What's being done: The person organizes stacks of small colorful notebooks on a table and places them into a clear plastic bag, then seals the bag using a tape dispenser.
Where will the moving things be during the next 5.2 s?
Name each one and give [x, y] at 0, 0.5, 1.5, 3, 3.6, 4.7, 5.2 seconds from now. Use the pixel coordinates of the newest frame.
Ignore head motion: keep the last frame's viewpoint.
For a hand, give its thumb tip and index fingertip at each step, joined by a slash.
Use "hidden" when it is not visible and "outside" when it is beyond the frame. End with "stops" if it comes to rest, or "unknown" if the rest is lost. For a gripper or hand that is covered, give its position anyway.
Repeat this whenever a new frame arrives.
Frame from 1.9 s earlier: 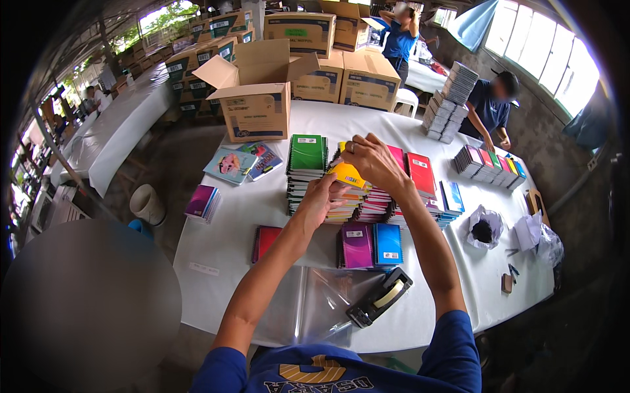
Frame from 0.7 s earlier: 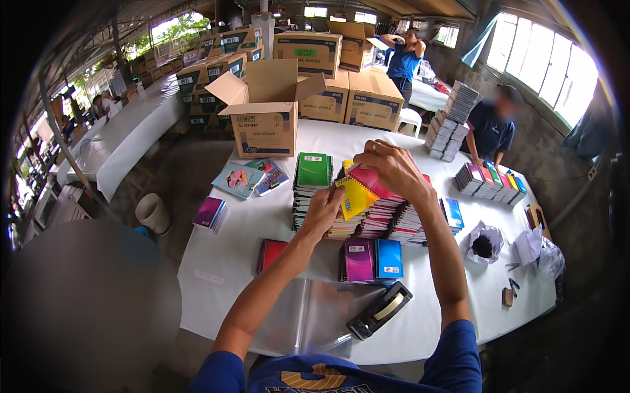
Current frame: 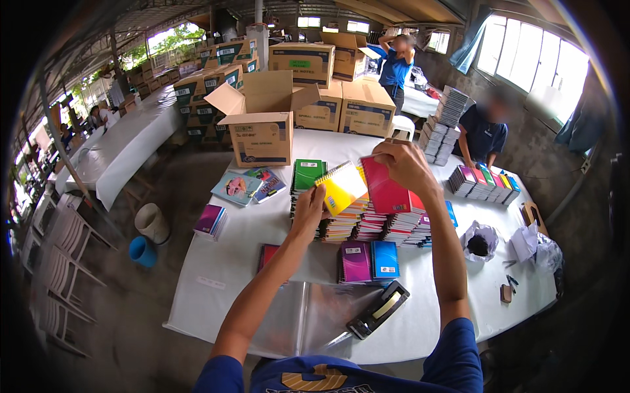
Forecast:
stack of assorted spiral notebooks: [269, 256] [269, 256] [269, 256] [266, 261] [267, 247] [299, 238] [298, 245]
yellow spiral notebook: [342, 188] [348, 183] [348, 183] [348, 183] [348, 183] [353, 178] [299, 249]
pink spiral notebook: [386, 185] [390, 184] [274, 258] [268, 265] [282, 261] [307, 252] hidden
left hand: [325, 185]/[330, 190] [335, 196]/[351, 205] [260, 247]/[252, 235] [261, 267]/[254, 255] [274, 267]/[274, 261] [297, 241]/[307, 241] [286, 242]/[306, 249]
right hand: [380, 157]/[378, 155] [408, 173]/[406, 169] [284, 276]/[275, 261] [267, 271]/[283, 267] [284, 264]/[285, 247] [364, 203]/[357, 188] [318, 227]/[318, 227]

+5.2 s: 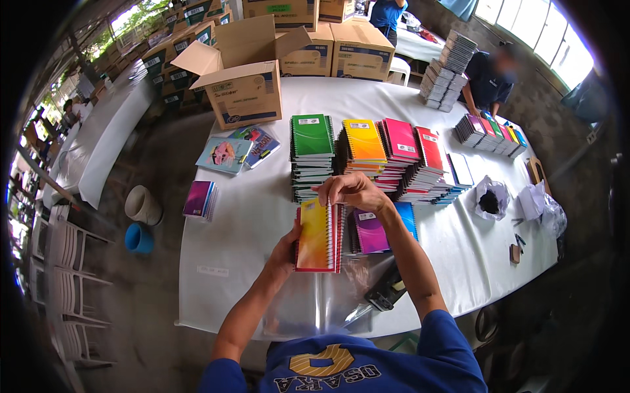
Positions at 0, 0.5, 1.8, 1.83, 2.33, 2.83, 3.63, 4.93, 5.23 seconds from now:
stack of assorted spiral notebooks: [318, 239] [299, 226] [315, 249] [317, 250] [346, 261] [355, 260] [354, 266] [318, 281] [320, 286]
yellow spiral notebook: [315, 234] [302, 223] hidden hidden hidden hidden hidden hidden hidden
green spiral notebook: [312, 136] [311, 133] [314, 245] [316, 247] [342, 230] [346, 244] [353, 235] hidden hidden
purple spiral notebook: [371, 231] [371, 231] [372, 222] [370, 228] [345, 262] [352, 260] hidden hidden hidden
blue spiral notebook: [407, 220] [407, 220] [407, 220] [407, 220] [400, 223] [392, 262] [353, 267] hidden hidden
blue spiral notebook: [461, 169] [461, 169] [461, 169] [461, 169] [461, 169] [461, 169] [477, 176] hidden hidden
left hand: [295, 220]/[317, 222] [286, 220]/[294, 215] [297, 238]/[313, 234] [300, 239]/[315, 236] [330, 248]/[350, 248] [332, 245]/[357, 247] [330, 254]/[345, 257] [313, 297]/[295, 259] [306, 296]/[300, 268]
right hand: [334, 202]/[335, 203] [324, 157]/[310, 144] [398, 241]/[388, 231] [396, 244]/[386, 235] [402, 229]/[415, 221] [386, 242]/[377, 237] [476, 175]/[481, 177] [319, 298]/[329, 270] [317, 299]/[329, 271]

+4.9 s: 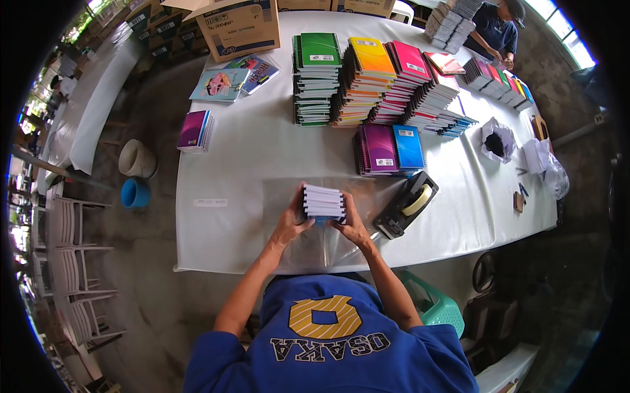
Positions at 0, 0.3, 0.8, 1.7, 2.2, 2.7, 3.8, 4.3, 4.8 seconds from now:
stack of assorted spiral notebooks: [323, 203] [325, 209] [325, 212] [324, 209] [323, 207] [324, 214] stops
left hand: [318, 222]/[298, 181] [310, 222]/[303, 191] [312, 224]/[301, 195] [307, 222]/[299, 193] [304, 223]/[299, 193] [308, 218]/[306, 202] [312, 218]/[308, 222] stops
right hand: [325, 223]/[334, 192] [323, 225]/[334, 194] [324, 228]/[332, 197] [326, 225]/[336, 194] [325, 224]/[336, 194] [329, 220]/[332, 203] [348, 229]/[350, 226] [350, 230]/[366, 235] [360, 240]/[373, 242]

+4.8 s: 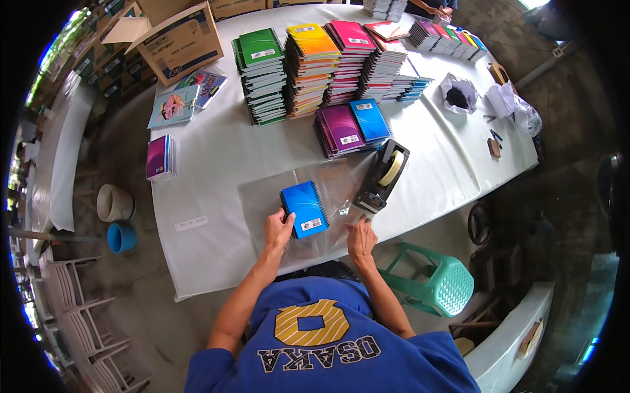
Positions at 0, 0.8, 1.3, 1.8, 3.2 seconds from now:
clear plastic bag: [329, 211] [331, 211] [332, 203] [322, 202] [313, 214]
left hand: [293, 215]/[288, 217] [293, 215]/[289, 218] [292, 216]/[287, 219] [298, 210]/[279, 202] [296, 205]/[277, 198]
right hand: [346, 222]/[358, 221] [358, 224]/[359, 225] [343, 223]/[344, 221] [323, 254]/[317, 252] [292, 178]/[298, 184]

